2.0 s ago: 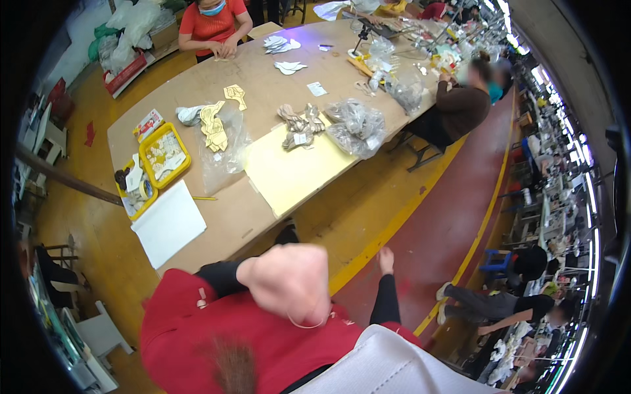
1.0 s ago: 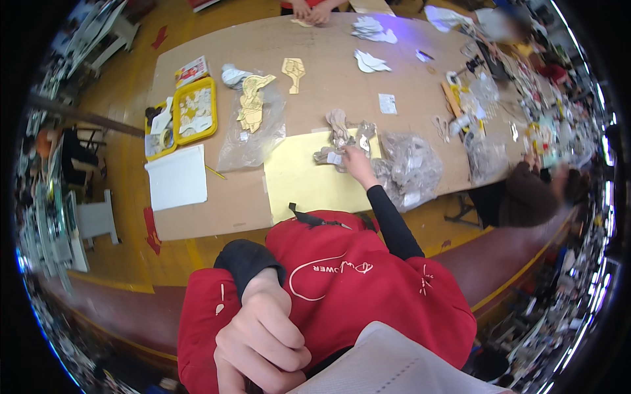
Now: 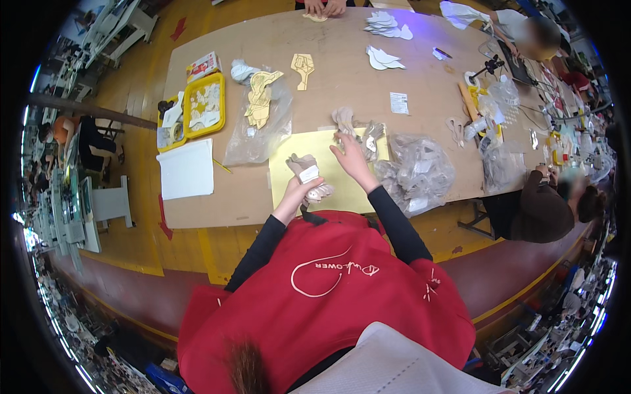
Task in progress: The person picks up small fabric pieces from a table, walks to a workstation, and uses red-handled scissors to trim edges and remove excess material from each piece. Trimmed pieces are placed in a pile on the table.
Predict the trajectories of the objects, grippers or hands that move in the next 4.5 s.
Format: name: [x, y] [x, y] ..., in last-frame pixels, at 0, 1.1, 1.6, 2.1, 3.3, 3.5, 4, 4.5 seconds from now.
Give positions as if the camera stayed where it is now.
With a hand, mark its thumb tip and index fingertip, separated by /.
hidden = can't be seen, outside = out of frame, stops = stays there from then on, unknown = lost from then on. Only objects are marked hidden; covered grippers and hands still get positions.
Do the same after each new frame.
beige fabric bundle with white label: [309, 177] [296, 180] [277, 186] [298, 157] [179, 297] [177, 305] [115, 271] [89, 228]
small beige fabric bundle: [344, 124] [313, 172] [290, 176] [321, 155] hidden hidden hidden hidden
bundle of beige and metallic fabric pieces: [372, 140] [372, 140] [356, 132] [303, 195] [189, 264] [184, 273] [122, 252] [100, 214]
left hand: [319, 178]/[318, 174] [291, 178]/[308, 178] [267, 187]/[284, 178] [300, 176]/[319, 167] [192, 290]/[191, 277] [193, 294]/[193, 283] [123, 267]/[130, 265] [96, 227]/[102, 224]
right hand: [332, 147]/[338, 131] [358, 134]/[371, 120] [356, 145]/[358, 126] [314, 217]/[305, 179] [182, 271]/[188, 268] [171, 278]/[179, 281] [116, 260]/[120, 259] [94, 220]/[99, 218]

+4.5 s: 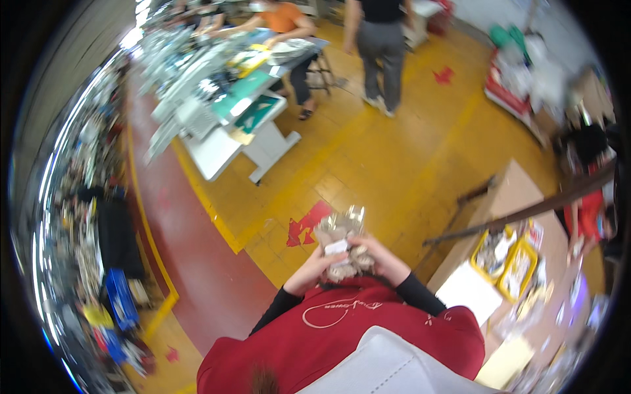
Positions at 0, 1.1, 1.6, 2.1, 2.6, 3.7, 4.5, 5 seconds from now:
beige fabric bundle with white label: [334, 247] [440, 83] [540, 113] [554, 120] [595, 170] hidden hidden hidden
bundle of beige and metallic fabric pieces: [355, 236] [512, 91] [556, 149] [586, 140] [599, 189] hidden hidden hidden
left hand: [343, 256]/[338, 244] [443, 80]/[445, 87] [541, 114]/[540, 120] [555, 122]/[554, 125] [596, 171]/[594, 176] unknown
right hand: [347, 239]/[340, 233] [513, 93]/[509, 88] [556, 146]/[558, 150] [585, 138]/[585, 139] [600, 188]/[599, 192] unknown

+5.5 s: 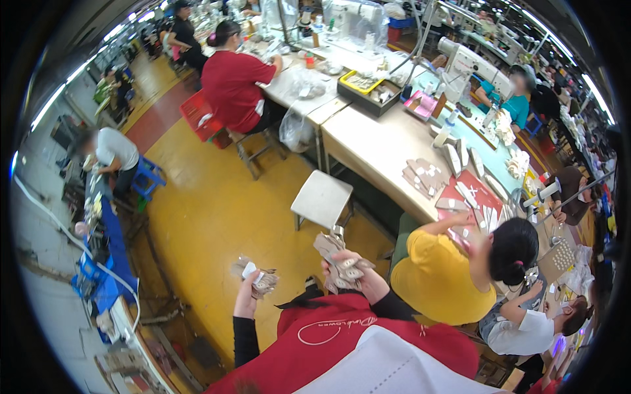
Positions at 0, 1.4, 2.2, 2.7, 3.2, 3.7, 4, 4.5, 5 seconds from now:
beige fabric bundle with white label: [253, 275] [374, 128] stops
bundle of beige and metallic fabric pieces: [340, 260] [391, 141] [352, 129] [311, 119] [308, 129] [319, 134] [319, 140] [317, 139] [319, 151]
yellow rubber band: hidden hidden hidden [310, 118] [306, 128] [316, 136] [317, 141] [316, 137] hidden
small white paper label: hidden hidden hidden [339, 109] [318, 126] hidden hidden hidden hidden
left hand: [255, 269]/[259, 268] [377, 127]/[375, 131] [351, 114]/[359, 124] [314, 116]/[315, 119] [308, 129]/[315, 132] [317, 141]/[324, 142] [320, 147]/[324, 146] [319, 147]/[322, 144] [318, 153]/[323, 151]
right hand: [339, 254]/[326, 255] [390, 135]/[385, 138] [357, 122]/[358, 116] [340, 107]/[339, 103] [316, 133]/[317, 122] [321, 139]/[323, 136] [325, 142]/[326, 140] [324, 142]/[326, 140] [341, 126]/[331, 127]

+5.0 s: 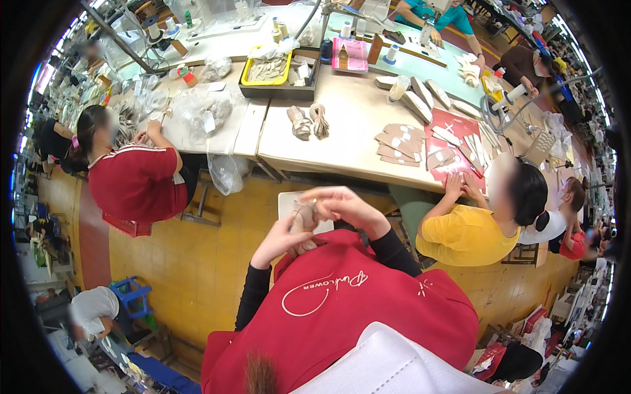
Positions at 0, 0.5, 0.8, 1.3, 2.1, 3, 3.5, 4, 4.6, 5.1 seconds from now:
bundle of beige and metallic fabric pieces: [304, 225] [311, 224] [302, 198] [340, 134] [334, 139] [337, 133] [349, 126] stops
left hand: [307, 232]/[306, 218] [316, 229]/[314, 216] [309, 200]/[310, 192] [346, 137]/[338, 136] [332, 157]/[317, 141] [336, 150]/[323, 134] [340, 140]/[326, 122] [331, 135]/[331, 129] [336, 171]/[340, 163] [287, 177]/[312, 191]
right hand: [326, 200]/[309, 201] [331, 198]/[318, 199] [371, 161]/[364, 153] [353, 154]/[353, 150] [350, 166]/[347, 161] [352, 153]/[354, 149] [358, 152]/[361, 149] [366, 148]/[368, 153] [343, 173]/[343, 170] [365, 160]/[369, 156]

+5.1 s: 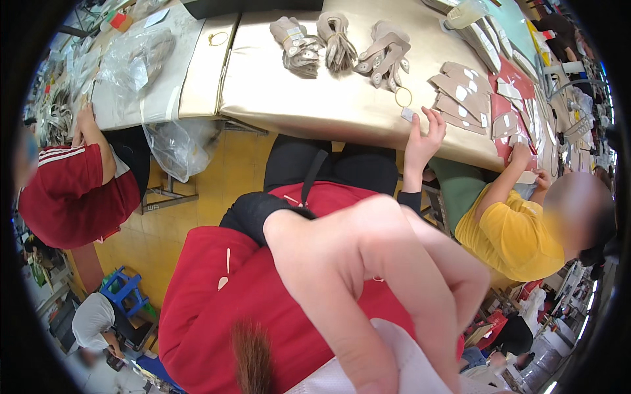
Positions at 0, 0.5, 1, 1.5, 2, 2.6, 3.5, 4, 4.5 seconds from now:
left hand: outside/[434, 379] [170, 117]/[308, 201] [262, 78]/[263, 81] unknown
right hand: [414, 115]/[421, 109] [401, 59]/[405, 51] outside outside outside outside outside outside outside

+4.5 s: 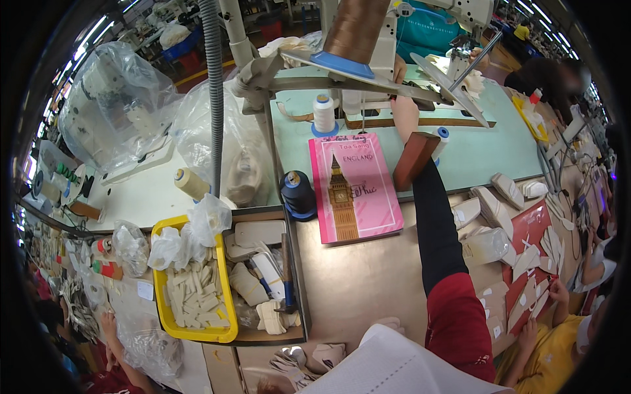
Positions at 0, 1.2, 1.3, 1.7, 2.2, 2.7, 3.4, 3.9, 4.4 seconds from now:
beige fabric bundle with white label: [329, 356] [329, 356] [329, 356] [329, 356] [329, 356] [276, 369] [279, 374] stops
small beige fabric bundle: [294, 367] [294, 367] [294, 367] [294, 367] [294, 367] [248, 375] [254, 383] stops
bundle of beige and metallic fabric pieces: [388, 326] [388, 326] [388, 326] [388, 326] [388, 326] [388, 326] [386, 333] [361, 353] [349, 343]
red-handled scissors: hidden hidden hidden [457, 245] [436, 369] [408, 373] [428, 339] [367, 381] [413, 366]
right hand: [393, 101]/[396, 101] [416, 128]/[412, 114] [421, 135]/[417, 121] [485, 245]/[496, 230] [439, 356]/[432, 351] [403, 379]/[401, 368] [408, 345]/[414, 321] [354, 384]/[349, 370] [398, 370]/[400, 350]

